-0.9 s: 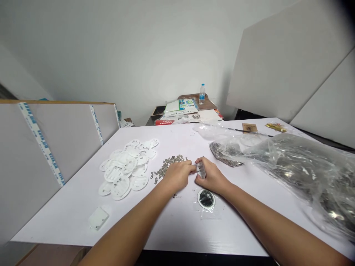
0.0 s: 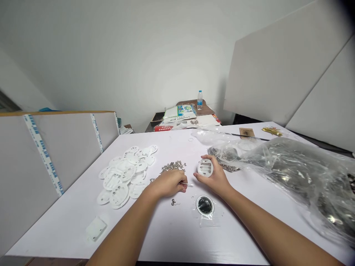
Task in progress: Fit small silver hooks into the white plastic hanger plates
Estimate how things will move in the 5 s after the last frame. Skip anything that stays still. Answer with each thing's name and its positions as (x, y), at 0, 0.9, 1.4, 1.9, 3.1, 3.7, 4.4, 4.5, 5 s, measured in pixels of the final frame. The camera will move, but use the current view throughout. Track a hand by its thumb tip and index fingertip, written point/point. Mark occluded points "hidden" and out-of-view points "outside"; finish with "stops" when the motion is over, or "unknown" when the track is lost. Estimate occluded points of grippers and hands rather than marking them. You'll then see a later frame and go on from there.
round white plastic plate: (205, 168) (199, 174) stops
thin metal pick tool: (187, 185) (187, 171) (187, 171) (187, 172) (187, 173) (184, 170) (191, 178) stops
left hand: (184, 188)/(184, 190) (192, 174)/(190, 167) (192, 174)/(190, 167) (193, 176)/(192, 169) (194, 177)/(191, 175) (192, 182)/(187, 180) (188, 177)/(192, 178) (188, 178)/(193, 179) (189, 179)/(193, 182)
right hand: (197, 174)/(203, 159) (195, 178)/(193, 164) (195, 178)/(192, 165) (194, 180)/(191, 167) (194, 181)/(194, 165) (192, 187)/(194, 168) (196, 182)/(195, 168) stops

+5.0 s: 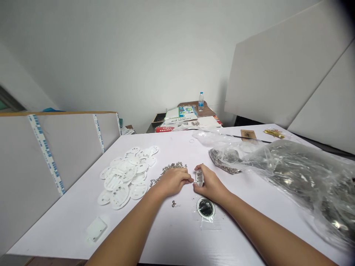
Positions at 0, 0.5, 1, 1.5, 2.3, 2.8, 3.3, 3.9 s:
round white plastic plate: (199, 177) (199, 177) (199, 178) (199, 178) (198, 177) (198, 174) (196, 169) (196, 174)
thin metal pick tool: (193, 182) (193, 182) (193, 182) hidden hidden (190, 170) (186, 169) (180, 167)
left hand: (190, 180)/(194, 184) (189, 180)/(194, 183) (189, 181)/(191, 184) (188, 181)/(190, 186) (187, 181)/(191, 183) (186, 172)/(193, 166) (193, 173)/(190, 172) (191, 174)/(186, 174)
right hand: (197, 184)/(195, 172) (197, 184)/(195, 172) (196, 184)/(195, 172) (195, 184)/(195, 173) (195, 184)/(194, 170) (194, 180)/(197, 166) (195, 169)/(194, 172) (195, 171)/(194, 178)

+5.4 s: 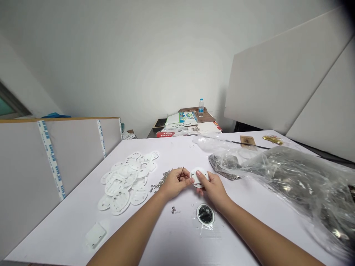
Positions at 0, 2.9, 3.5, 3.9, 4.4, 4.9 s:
thin metal pick tool: (182, 172) hidden (193, 184) (183, 175) (182, 169) (180, 169)
left hand: (194, 180)/(189, 179) (145, 174)/(146, 171) (196, 183)/(198, 183) (186, 177)/(185, 177) (186, 171)/(187, 172) (188, 171)/(188, 169)

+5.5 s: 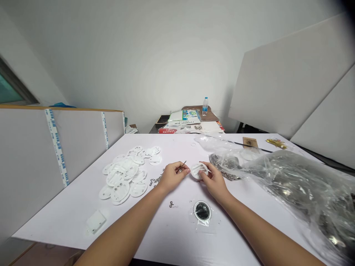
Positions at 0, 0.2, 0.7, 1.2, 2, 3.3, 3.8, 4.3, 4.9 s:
round white plastic plate: (199, 171) (196, 172) (193, 172) (192, 173) (192, 173) (194, 178) stops
thin metal pick tool: (182, 166) (184, 166) (182, 165) (182, 166) (181, 164) (188, 175) stops
left hand: (190, 170)/(189, 170) (189, 170)/(188, 171) (188, 168)/(186, 169) (190, 168)/(186, 171) (188, 167)/(184, 171) (184, 174)/(189, 176) (185, 174)/(189, 175) (182, 175)/(186, 178) (182, 176)/(185, 180)
right hand: (200, 170)/(200, 164) (198, 172)/(198, 167) (193, 179)/(193, 164) (193, 182)/(192, 166) (193, 182)/(192, 165) (193, 186)/(190, 167) stops

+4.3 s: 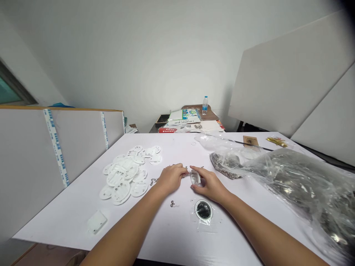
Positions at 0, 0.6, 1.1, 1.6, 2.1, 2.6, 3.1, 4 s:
round white plastic plate: (195, 177) (195, 178) (195, 178) (194, 178) (194, 178) (197, 174) (200, 172) (201, 170)
thin metal pick tool: (189, 173) (190, 173) (190, 173) (189, 173) (188, 176) (183, 174) (179, 186) (173, 172)
left hand: (183, 174)/(187, 178) (183, 175)/(186, 180) (183, 175)/(186, 180) (184, 175)/(188, 178) (184, 176)/(186, 181) (183, 180)/(185, 180) (179, 197)/(180, 192) (172, 178)/(173, 179)
right hand: (194, 186)/(190, 167) (195, 186)/(190, 168) (194, 185)/(190, 169) (193, 186)/(191, 167) (193, 186)/(191, 167) (195, 182)/(195, 165) (197, 178)/(199, 162) (198, 176)/(201, 161)

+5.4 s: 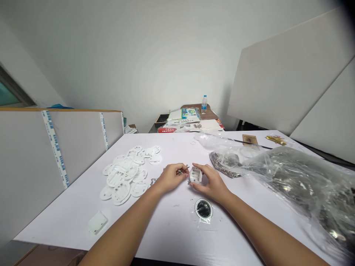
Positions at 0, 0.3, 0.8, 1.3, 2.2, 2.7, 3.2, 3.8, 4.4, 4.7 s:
thin metal pick tool: (184, 170) (174, 164) (177, 156) (164, 159) (166, 165) (182, 168) (182, 167) (180, 165) (186, 172) (187, 172)
left hand: (188, 173)/(188, 174) (177, 165)/(179, 165) (178, 163)/(179, 162) (164, 166)/(165, 166) (171, 169)/(170, 170) (188, 173)/(185, 173) (190, 172)/(188, 170) (190, 170)/(189, 169) (191, 175)/(189, 178) (190, 176)/(190, 177)
right hand: (193, 184)/(193, 165) (195, 177)/(197, 162) (196, 176)/(198, 161) (196, 177)/(198, 163) (196, 178)/(197, 163) (194, 183)/(193, 166) stops

